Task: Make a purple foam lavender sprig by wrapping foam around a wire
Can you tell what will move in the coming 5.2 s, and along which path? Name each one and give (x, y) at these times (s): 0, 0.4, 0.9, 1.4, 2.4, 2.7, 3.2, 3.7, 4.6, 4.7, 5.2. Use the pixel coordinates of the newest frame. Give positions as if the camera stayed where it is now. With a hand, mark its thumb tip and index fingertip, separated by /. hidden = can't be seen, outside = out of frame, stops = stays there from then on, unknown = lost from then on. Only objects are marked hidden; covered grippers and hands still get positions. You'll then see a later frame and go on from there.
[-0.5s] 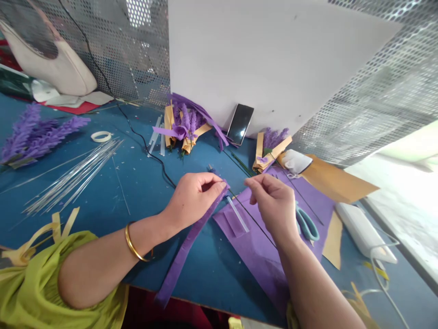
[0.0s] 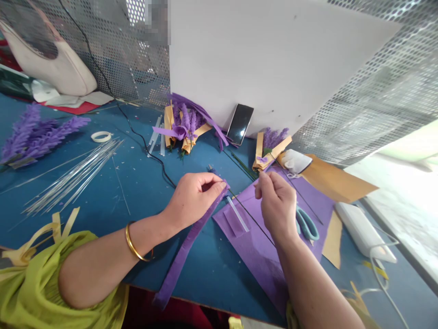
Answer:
dark green wire stem: (259, 226) (258, 226) (234, 199) (231, 195) (229, 196) (249, 250) (240, 234) (232, 254) (236, 257) (238, 255) (252, 238)
left hand: (227, 184)/(226, 194) (228, 183)/(226, 194) (224, 183)/(225, 191) (228, 184)/(227, 199) (224, 183)/(224, 194) (225, 176)/(222, 187) (229, 183)/(227, 193) (232, 190)/(224, 189) (229, 195)/(225, 205) (229, 192)/(223, 204) (228, 191)/(223, 201)
right hand: (260, 172)/(259, 193) (250, 179)/(250, 191) (230, 186)/(229, 187) (233, 187)/(231, 189) (240, 196)/(219, 188) (234, 199)/(212, 184) (229, 186)/(227, 185) (227, 195)/(229, 191) (233, 196)/(237, 194) (236, 196)/(238, 198) (231, 192)/(233, 188)

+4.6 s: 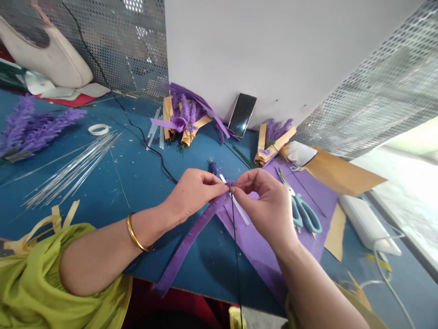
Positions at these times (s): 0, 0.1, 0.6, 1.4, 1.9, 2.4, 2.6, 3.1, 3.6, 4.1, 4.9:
dark green wire stem: (236, 249) (238, 247) (253, 231) (239, 254) (233, 258) (226, 256) (226, 258) (230, 216) (252, 228) (264, 245) (226, 184)
left hand: (230, 188)/(225, 197) (230, 184)/(223, 196) (228, 183)/(223, 194) (230, 187)/(222, 182) (221, 178)/(223, 179) (234, 190)/(229, 188) (234, 191)/(227, 191) (226, 175)/(223, 173) (228, 174)/(225, 169) (232, 174)/(230, 183) (227, 171)/(228, 181)
right hand: (234, 188)/(238, 186) (237, 188)/(238, 190) (232, 184)/(234, 180) (227, 189)/(226, 185) (226, 188)/(226, 189) (227, 185)/(228, 187) (227, 185)/(225, 187) (222, 187)/(222, 191) (227, 188)/(225, 176) (232, 186)/(227, 177) (235, 189)/(220, 176)

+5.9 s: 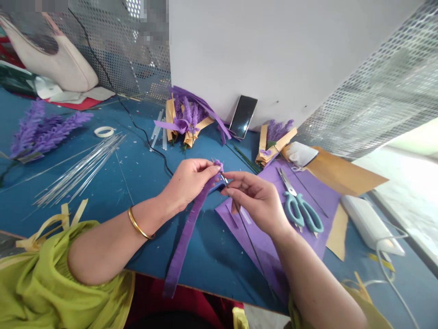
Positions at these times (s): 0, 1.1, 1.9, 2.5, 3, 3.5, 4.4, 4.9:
purple fringed foam strip: (188, 226) (179, 219) (180, 220) (184, 228) (183, 226) (177, 223) stops
dark green wire stem: (246, 231) (243, 220) (254, 210) (251, 215) (248, 218) (234, 191) (211, 160) (210, 160)
blue hot glue gun: (219, 179) (219, 179) (219, 179) (221, 169) (252, 162) (256, 172) (227, 182) (227, 183)
left hand: (225, 166)/(224, 176) (211, 151)/(208, 158) (210, 149)/(208, 156) (223, 169)/(222, 173) (220, 161)/(215, 167) (208, 147)/(204, 154) (212, 149)/(209, 156) (212, 148)/(207, 155)
right hand: (227, 189)/(224, 176) (226, 183)/(221, 181) (222, 180)/(233, 190) (228, 171)/(223, 180) (239, 170)/(239, 166) (245, 185)/(249, 174) (223, 192)/(233, 187) (222, 193)/(235, 190)

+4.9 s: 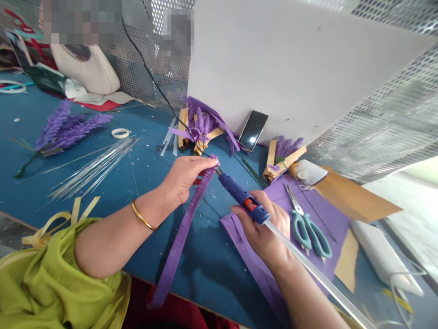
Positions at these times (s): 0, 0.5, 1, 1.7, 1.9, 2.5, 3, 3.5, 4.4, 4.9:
purple fringed foam strip: (183, 228) (183, 227) (183, 226) (182, 227) (182, 227) (180, 229) (183, 234) (198, 241) (203, 253) (199, 250)
dark green wire stem: (222, 171) (222, 170) (224, 177) (226, 183) (227, 185) (229, 185) (252, 215) (270, 252) (260, 273) (260, 283)
blue hot glue gun: (243, 197) (242, 197) (239, 201) (235, 205) (235, 206) (234, 208) (283, 177) (243, 187) (245, 182) (245, 182)
left hand: (225, 160)/(219, 165) (226, 160)/(219, 165) (224, 158)/(218, 164) (222, 157)/(216, 163) (222, 156)/(215, 163) (219, 154)/(213, 160) (224, 165)/(217, 169) (245, 190)/(242, 196) (253, 212)/(255, 214) (246, 215)/(247, 226)
right hand: (231, 205)/(245, 204) (231, 206)/(245, 205) (235, 205)/(244, 208) (231, 208)/(242, 213) (229, 209)/(242, 214) (228, 211)/(240, 214) (289, 173)/(273, 181) (250, 188)/(256, 203) (246, 203)/(244, 205) (245, 205)/(246, 210)

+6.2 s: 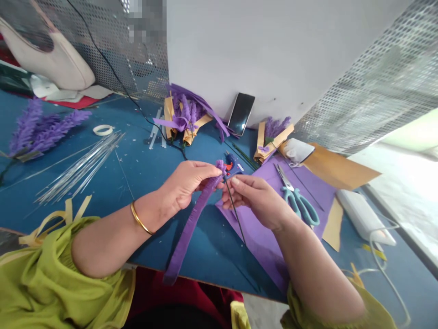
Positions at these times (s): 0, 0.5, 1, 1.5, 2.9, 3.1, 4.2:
dark green wire stem: (235, 210) (248, 217) (250, 213) (251, 209) (228, 174) (230, 174) (246, 191)
left hand: (225, 171)/(222, 176) (224, 165)/(223, 169) (225, 166)/(223, 171) (221, 160)/(220, 165) (226, 162)/(224, 171) (229, 165)/(228, 173) (230, 165)/(230, 171)
right hand: (229, 174)/(226, 186) (228, 179)/(225, 181) (231, 175)/(230, 170) (224, 170)/(222, 164) (231, 169)/(226, 167) (230, 168)/(229, 170) (230, 170)/(229, 171)

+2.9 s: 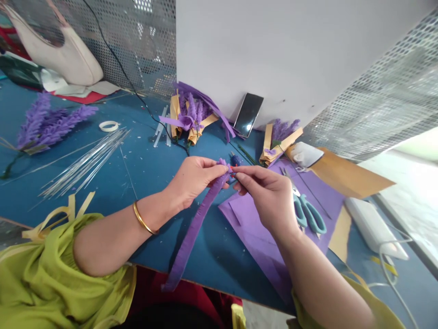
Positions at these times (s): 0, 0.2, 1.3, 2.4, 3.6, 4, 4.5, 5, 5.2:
dark green wire stem: (234, 178) (237, 178) (253, 197) (229, 173) (255, 215) (255, 220) (252, 218) (250, 224) (250, 224)
left hand: (232, 166)/(230, 175) (235, 169)/(234, 178) (237, 169)/(236, 176) (231, 167)/(228, 174) (233, 166)/(234, 174) (236, 164)/(239, 171) (236, 167)/(238, 176) (237, 173)/(236, 178) (233, 174)/(233, 180)
right hand: (237, 173)/(232, 170) (237, 172)/(235, 174) (237, 174)/(236, 175) (245, 183)/(228, 168) (245, 164)/(238, 161) (233, 157)/(225, 155) (230, 161)/(229, 162) (231, 165)/(231, 166) (229, 166)/(229, 166)

